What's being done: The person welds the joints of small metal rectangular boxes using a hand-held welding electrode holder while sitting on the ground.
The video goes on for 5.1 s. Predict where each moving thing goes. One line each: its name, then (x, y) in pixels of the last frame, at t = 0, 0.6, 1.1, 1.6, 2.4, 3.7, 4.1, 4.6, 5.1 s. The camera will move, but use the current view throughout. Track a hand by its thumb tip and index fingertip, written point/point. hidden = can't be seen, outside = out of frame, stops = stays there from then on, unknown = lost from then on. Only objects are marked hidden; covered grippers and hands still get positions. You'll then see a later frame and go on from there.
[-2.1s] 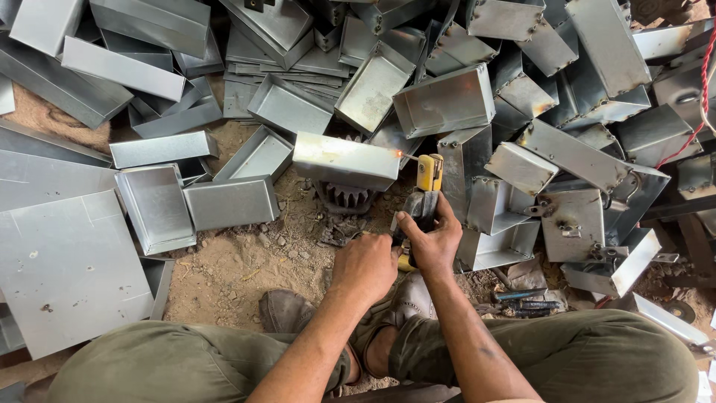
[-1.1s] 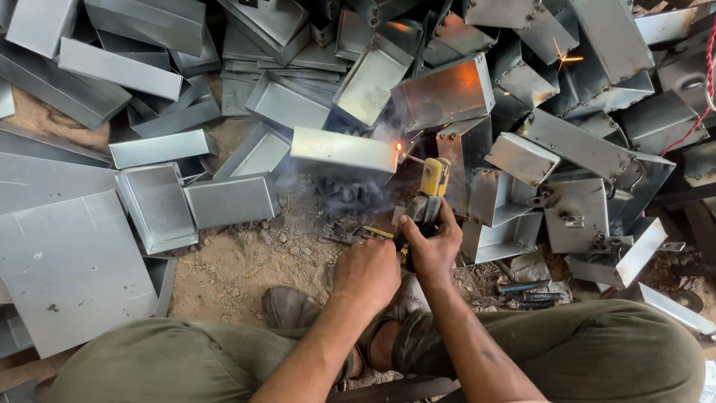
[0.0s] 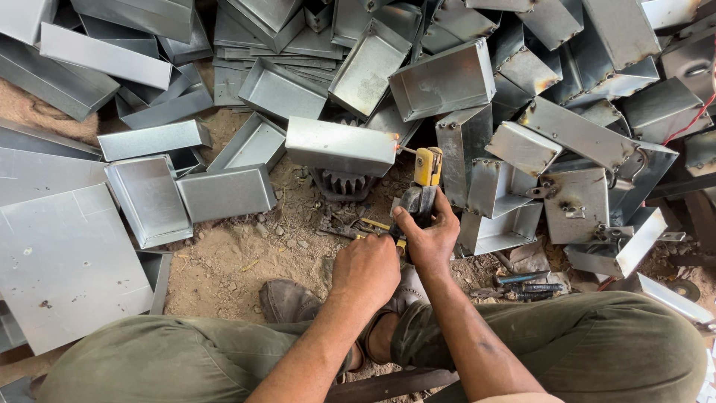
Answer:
left hand: (391, 255)/(382, 260) (391, 255)/(384, 259) (397, 258)/(385, 264) (400, 254)/(388, 253) (395, 259)/(385, 259) (403, 267)/(387, 265) (402, 264)/(391, 261) (408, 255)/(392, 257) (393, 260)/(388, 267)
right hand: (399, 209)/(417, 187) (399, 210)/(415, 190) (400, 212)/(415, 194) (402, 215)/(415, 195) (402, 212)/(416, 197) (400, 216)/(415, 197) (399, 219)/(414, 203) (413, 208)/(424, 199) (405, 217)/(417, 205)

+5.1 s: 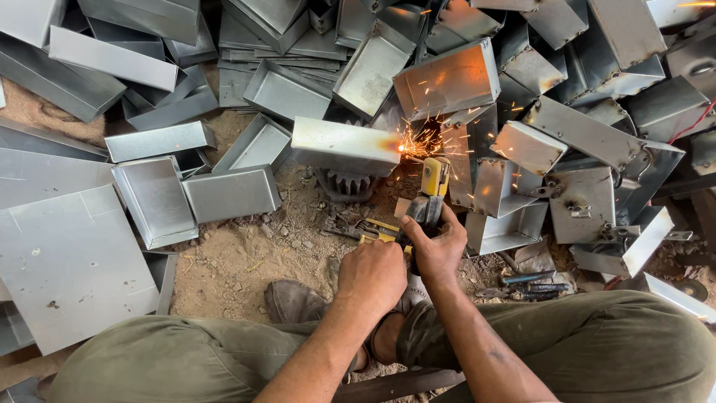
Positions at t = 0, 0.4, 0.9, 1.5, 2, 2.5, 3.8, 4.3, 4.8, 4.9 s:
yellow and black welding electrode holder: (428, 203) (423, 204) (424, 204) (425, 205) (427, 206) (428, 207) (363, 183) hidden hidden hidden
left hand: (394, 260)/(389, 267) (389, 264)/(387, 270) (388, 268)/(383, 273) (396, 259)/(386, 259) (397, 264)/(388, 272) (404, 265)/(390, 270) (381, 230)/(374, 227) unknown
right hand: (406, 218)/(417, 205) (402, 220)/(414, 207) (401, 220)/(413, 208) (407, 222)/(415, 215) (405, 221)/(414, 211) (405, 223)/(414, 210) (569, 319)/(594, 260) outside outside outside

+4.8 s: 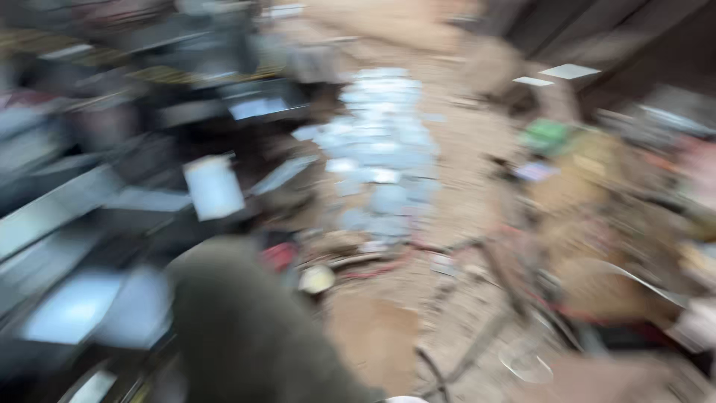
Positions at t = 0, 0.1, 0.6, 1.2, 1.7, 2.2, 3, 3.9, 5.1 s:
right hand: (518, 183)/(541, 158) (429, 242)/(443, 214) outside/(220, 397) outside/(226, 389) outside outside outside outside outside

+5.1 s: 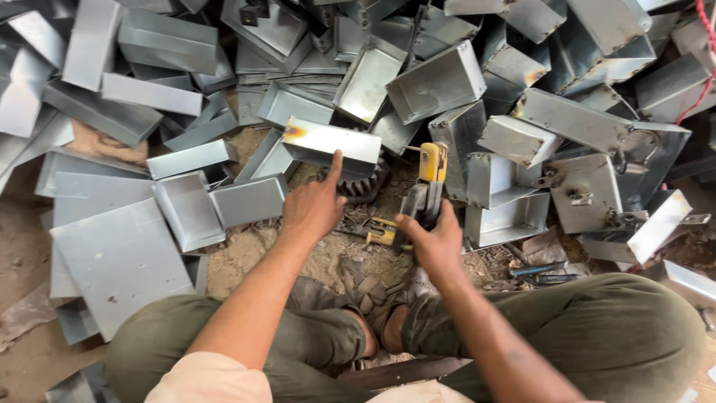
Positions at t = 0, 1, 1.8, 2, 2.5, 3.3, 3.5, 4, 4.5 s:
yellow and black welding electrode holder: (425, 194) (405, 203) (403, 203) (402, 204) (401, 203) (401, 202) (401, 204) (402, 204) (415, 196)
left hand: (344, 202)/(333, 152) (330, 203)/(337, 157) stops
right hand: (398, 220)/(417, 210) (383, 222)/(399, 220) (383, 222)/(399, 220) (380, 224)/(397, 220) (382, 228)/(399, 219) (379, 224)/(398, 219) (381, 227)/(399, 220) (377, 226)/(396, 218) (393, 215)/(408, 206)

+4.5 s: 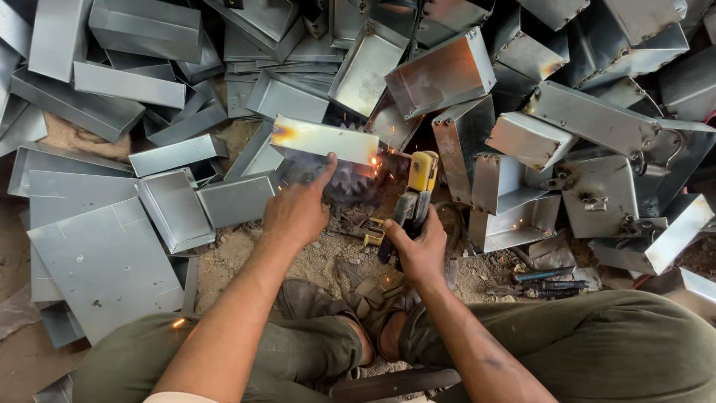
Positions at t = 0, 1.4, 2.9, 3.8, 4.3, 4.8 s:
yellow and black welding electrode holder: (414, 201) (406, 195) (414, 187) stops
left hand: (321, 211)/(333, 152) (387, 259)/(373, 259) (398, 261)/(380, 237) (401, 270)/(375, 228) stops
right hand: (390, 222)/(406, 211) (386, 212)/(401, 213) (394, 204)/(404, 202) (391, 207)/(400, 196) (394, 209)/(402, 198) (395, 206)/(403, 189)

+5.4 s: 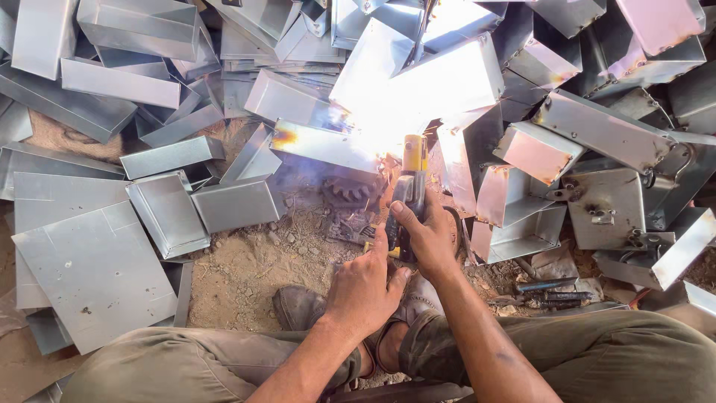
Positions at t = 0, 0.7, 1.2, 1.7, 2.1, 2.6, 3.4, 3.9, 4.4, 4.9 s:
yellow and black welding electrode holder: (409, 186) (412, 186) (419, 182) (421, 176) (429, 172) (440, 171) (433, 170) (431, 180) (425, 178) (419, 189)
small rectangular sheet-metal box: (326, 151) (326, 151) (326, 151) (326, 151) (326, 151) (325, 143) (329, 151) (337, 156) (343, 145) (339, 138)
left hand: (406, 271)/(377, 221) (408, 275)/(378, 223) (396, 281)/(378, 247) (419, 326)/(388, 311) (377, 292)/(367, 288) (320, 132)/(326, 131) (342, 180)/(338, 172) (341, 146)/(344, 135) (333, 162)/(349, 123) (371, 193)/(362, 140)
right hand: (396, 207)/(402, 192) (395, 203)/(404, 187) (400, 199)/(408, 185) (401, 192)/(414, 172) (406, 187)/(418, 172) (420, 185)/(431, 170) (414, 182)/(424, 170) (411, 192)/(425, 180) (408, 191)/(421, 177) (402, 199)/(412, 191)

